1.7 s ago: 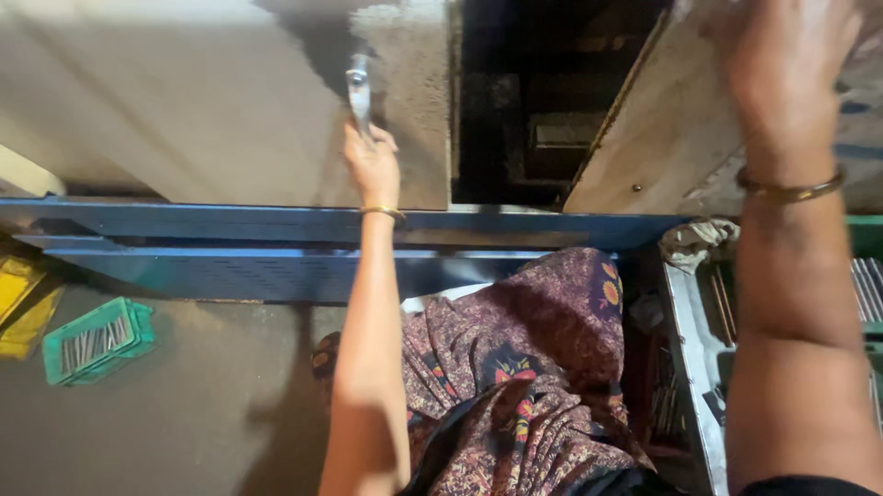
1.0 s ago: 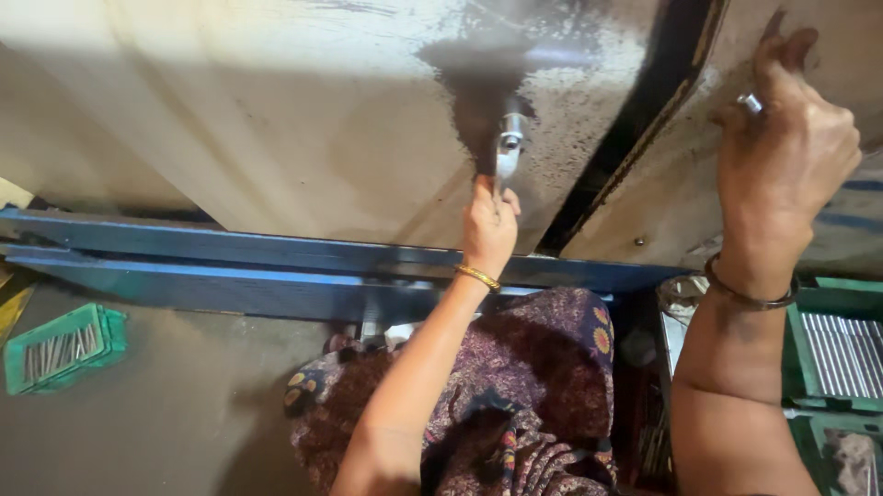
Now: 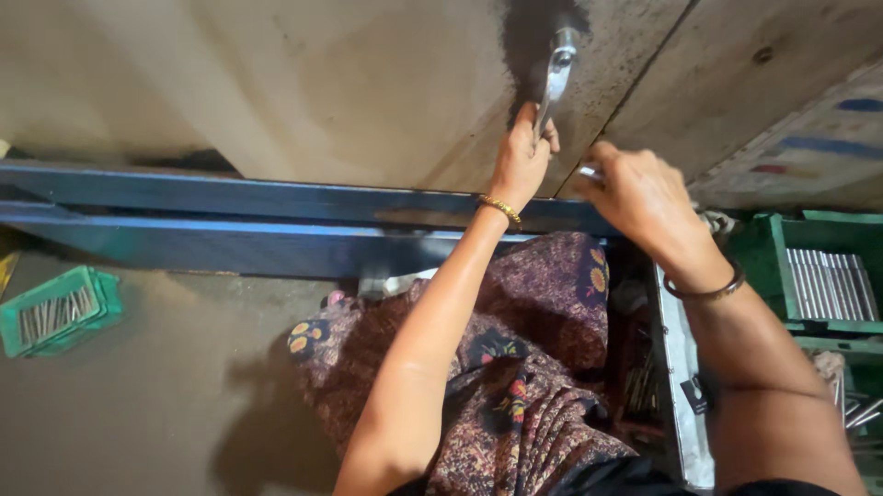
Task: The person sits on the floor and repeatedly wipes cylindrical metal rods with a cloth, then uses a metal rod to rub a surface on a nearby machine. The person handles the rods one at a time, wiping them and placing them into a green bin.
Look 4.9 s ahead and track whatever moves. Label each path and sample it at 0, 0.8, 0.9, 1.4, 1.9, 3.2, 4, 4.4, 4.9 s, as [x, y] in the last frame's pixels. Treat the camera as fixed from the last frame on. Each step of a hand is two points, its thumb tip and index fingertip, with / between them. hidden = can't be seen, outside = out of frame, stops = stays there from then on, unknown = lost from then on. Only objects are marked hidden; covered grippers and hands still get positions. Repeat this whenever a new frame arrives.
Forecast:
beige sliding machine door with metal handle: [407, 76] [438, 138] stops
shiny cylindrical metal rod: [590, 172] [541, 234] [537, 235] [546, 268] hidden [650, 286] [672, 341] [590, 287] [559, 287]
small dark notched metal gauge: [694, 394] [694, 394] [694, 394] [694, 394] [694, 394] [694, 394] [675, 353] [571, 283] [534, 281]
left hand: [540, 137]/[547, 126] [517, 253]/[516, 232] [527, 255]/[519, 228] [558, 281]/[542, 259] [562, 273]/[549, 269] [608, 320]/[614, 278] [605, 320]/[613, 300] [552, 278]/[566, 280] [524, 259]/[531, 283]
right hand: [592, 177]/[607, 155] [549, 247]/[544, 222] [545, 254]/[539, 233] [535, 275]/[532, 263] [544, 281]/[536, 275] [653, 307]/[652, 298] [664, 360]/[674, 356] [575, 300]/[576, 287] [559, 296]/[556, 283]

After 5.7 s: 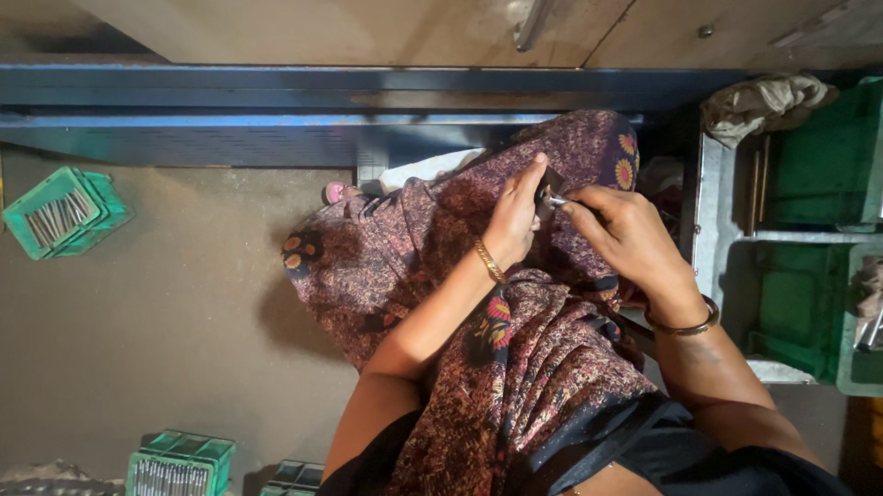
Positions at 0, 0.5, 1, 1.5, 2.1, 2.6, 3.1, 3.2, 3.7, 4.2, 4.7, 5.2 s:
shiny cylindrical metal rod: [559, 203] [554, 203] [555, 195] [551, 196] [551, 195] [556, 202] [610, 171] [621, 175] [753, 223] [735, 251] outside outside
small dark notched metal gauge: [546, 190] [545, 189] [536, 186] [536, 185] [538, 184] [536, 183] [567, 195] [576, 201] [703, 245] [715, 266] [728, 269] [728, 269]
left hand: [539, 158]/[543, 188] [537, 159]/[544, 184] [527, 154]/[531, 181] [526, 154]/[533, 183] [528, 154]/[534, 180] [524, 153]/[533, 180] [546, 164]/[560, 175] [556, 168]/[569, 173] [676, 240]/[682, 222] [698, 254]/[702, 247] [692, 228]/[702, 224] [651, 187]/[662, 185]
right hand: [569, 209]/[568, 200] [568, 215]/[561, 211] [566, 209]/[560, 190] [559, 210]/[558, 185] [561, 207]/[560, 184] [561, 212]/[558, 190] [591, 195]/[596, 178] [603, 198]/[605, 182] [731, 238]/[733, 228] [732, 261]/[734, 257] outside outside

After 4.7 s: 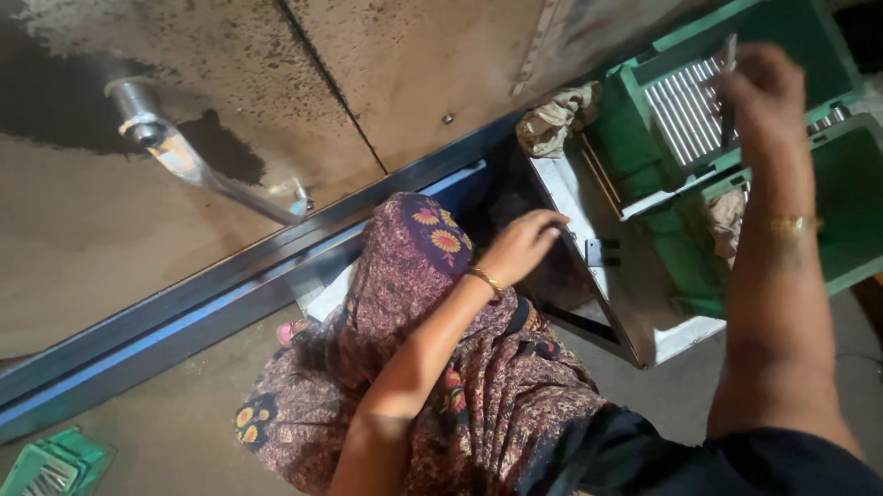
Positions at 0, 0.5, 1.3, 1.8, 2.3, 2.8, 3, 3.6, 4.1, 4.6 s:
stained off-white cloth: [557, 120] [557, 120] [552, 115] [576, 82] [532, 106] [390, 268] [369, 285] [257, 320] [311, 280] [345, 271]
left hand: [552, 230]/[560, 222] [510, 210]/[518, 203] [508, 204]/[518, 197] [497, 198]/[508, 191] [488, 190]/[495, 180] [384, 231]/[400, 205] [350, 265]/[355, 239] [215, 316]/[218, 282] [279, 263]/[298, 221] [335, 253]/[335, 237]
right hand: [718, 81]/[717, 68] [713, 76]/[723, 61] [598, 109]/[585, 104] [640, 56]/[636, 38] [594, 63]/outside [420, 235]/[352, 220] [365, 247]/[318, 245] [292, 346]/[249, 318] [275, 323]/[257, 288] [309, 288]/[300, 260]

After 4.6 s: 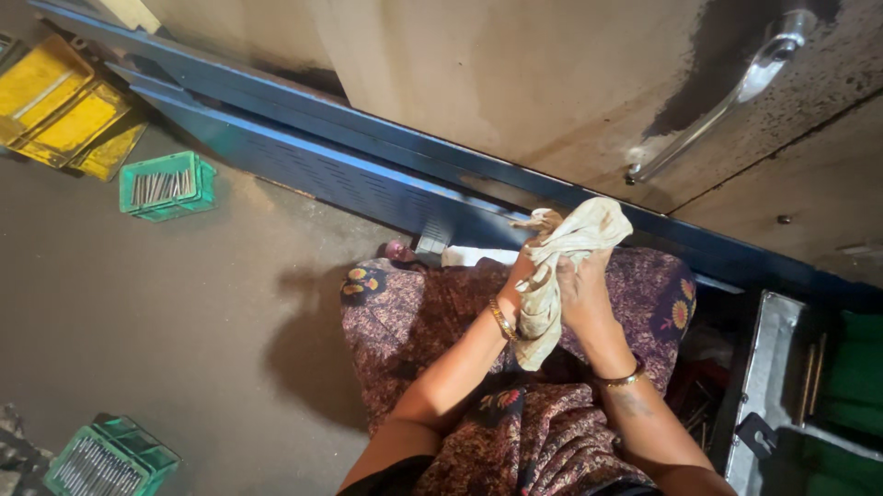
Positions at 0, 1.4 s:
stained off-white cloth: [563, 269] [544, 263]
left hand: [567, 250]/[575, 240] [499, 225]/[531, 213]
right hand: [561, 258]/[557, 233] [522, 272]/[548, 217]

